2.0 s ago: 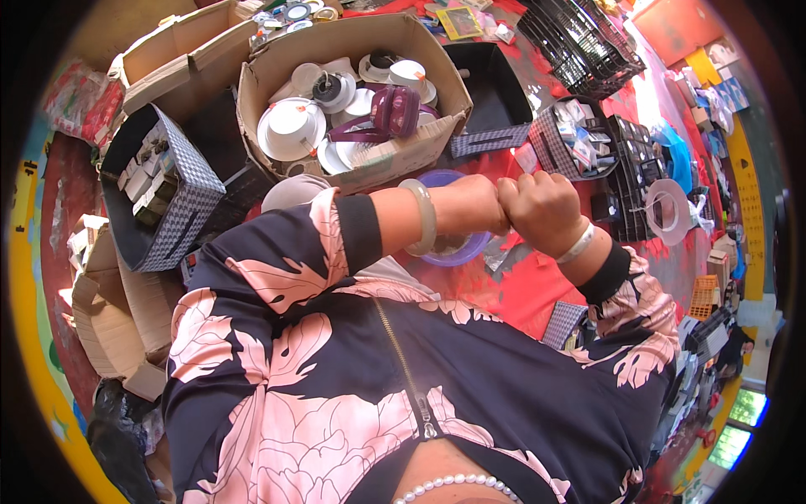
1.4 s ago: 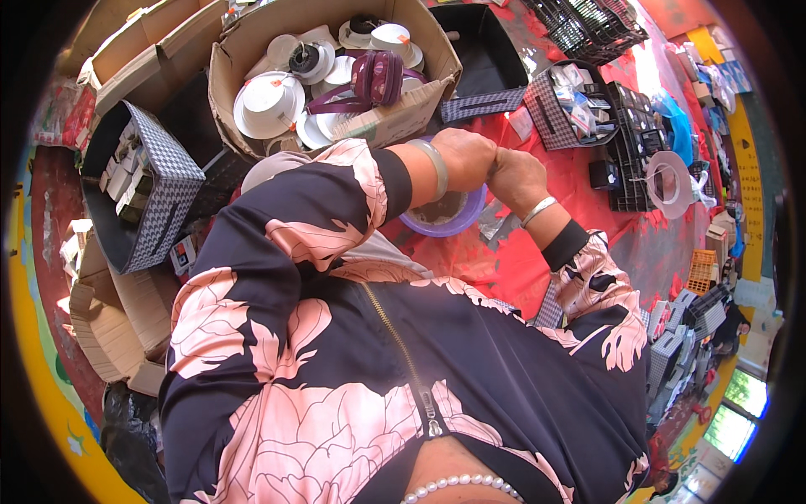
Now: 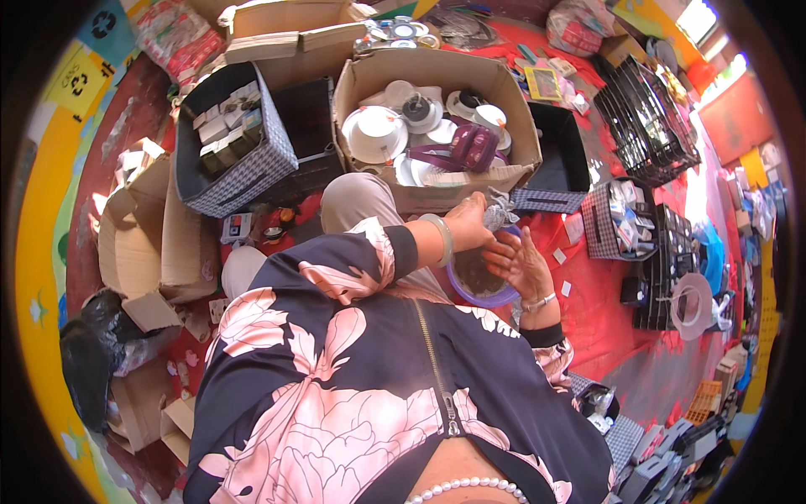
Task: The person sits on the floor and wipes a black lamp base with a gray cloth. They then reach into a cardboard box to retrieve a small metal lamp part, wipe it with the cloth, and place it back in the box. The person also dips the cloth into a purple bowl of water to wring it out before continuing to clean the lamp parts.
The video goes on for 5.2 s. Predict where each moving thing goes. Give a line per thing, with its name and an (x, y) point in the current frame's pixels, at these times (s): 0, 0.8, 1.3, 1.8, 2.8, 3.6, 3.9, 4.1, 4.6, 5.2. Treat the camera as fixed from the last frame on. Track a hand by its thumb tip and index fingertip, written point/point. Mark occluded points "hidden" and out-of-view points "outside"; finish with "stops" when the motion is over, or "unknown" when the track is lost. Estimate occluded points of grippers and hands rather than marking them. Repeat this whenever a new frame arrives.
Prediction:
gray cloth: (500, 212) (186, 277) (153, 292) (172, 278) (171, 301) (153, 227) (178, 198) (162, 209) (149, 211) (188, 202)
round black lamp with white face and orange back: hidden hidden hidden hidden hidden (243, 252) (243, 252) (243, 252) (270, 244) (149, 294)
left hand: (491, 239)/(479, 206) (153, 314)/(149, 294) (144, 308)/(145, 289) (185, 280)/(154, 279) (182, 325)/(160, 312) (265, 308)/(262, 316) (270, 300)/(261, 307) (271, 277)/(268, 282) (285, 247)/(288, 254) (169, 304)/(167, 291)
right hand: (517, 236)/(500, 238) (233, 265)/(224, 257) (181, 259)/(180, 267) (183, 264)/(170, 278) (151, 329)/(148, 320) (145, 236)/(142, 225) (196, 220)/(186, 207) (161, 222)/(153, 202) (142, 217)/(140, 193) (186, 214)/(182, 199)

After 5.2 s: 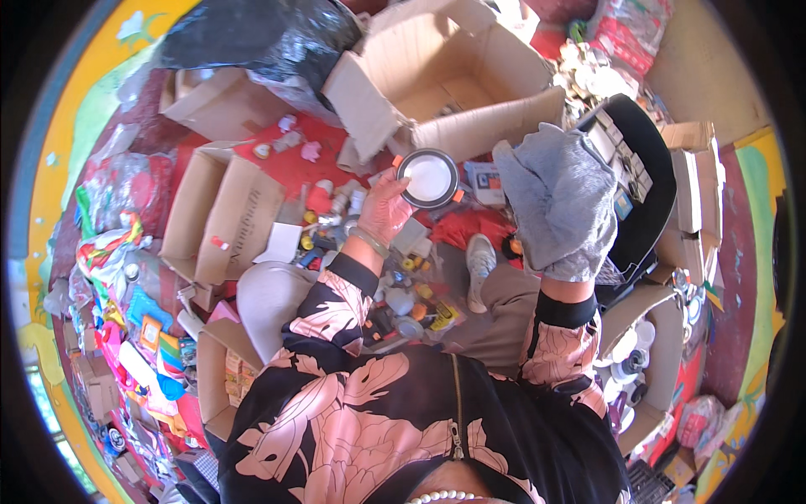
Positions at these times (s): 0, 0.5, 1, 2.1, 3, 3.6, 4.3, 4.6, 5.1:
gray cloth: (560, 202) (358, 210) (368, 223) (376, 198) (347, 203) (348, 199) (366, 192) (411, 229) (422, 229)
round black lamp with white face and orange back: (427, 178) (301, 219) (323, 224) (306, 185) (303, 194) (303, 196) (323, 204) (370, 230) (388, 190)
left hand: (401, 180)/(414, 161) (289, 181)/(344, 164) (329, 169)/(361, 170) (296, 154)/(316, 141) (293, 161)/(321, 158) (292, 161)/(320, 153) (321, 172)/(349, 166) (367, 197)/(375, 191) (395, 221)/(354, 150)
right hand: (547, 203)/(558, 182) (342, 224)/(351, 158) (366, 188)/(374, 173) (403, 181)/(394, 174) (349, 239)/(333, 211) (349, 231)/(327, 208) (352, 201)/(349, 171) (405, 177)/(384, 177) (413, 165)/(401, 159)

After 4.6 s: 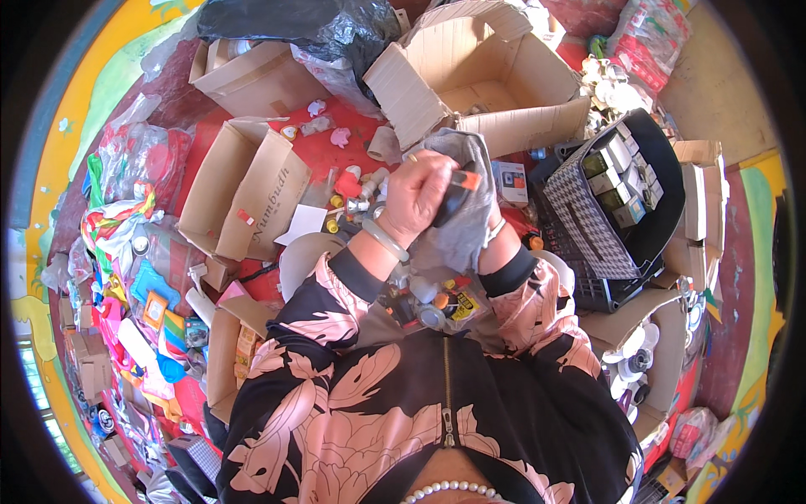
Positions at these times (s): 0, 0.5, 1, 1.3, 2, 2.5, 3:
gray cloth: (466, 208) (474, 210) (468, 200) (479, 175) (440, 196) (462, 188) (463, 187)
round black lamp with white face and orange back: (453, 194) (458, 165) (459, 149) (455, 169) (427, 151) (447, 187) (467, 141)
left hand: (444, 168)/(448, 164) (464, 194)/(442, 121) (429, 148)/(439, 151) (432, 153)/(430, 154) (393, 131)/(411, 127) (437, 157)/(432, 159) (439, 151)/(444, 145)
right hand: (465, 159)/(445, 157) (472, 150)/(460, 143) (489, 145)/(482, 137) (477, 151)/(471, 145) (452, 170)/(444, 155) (469, 166)/(456, 163) (496, 151)/(487, 134)

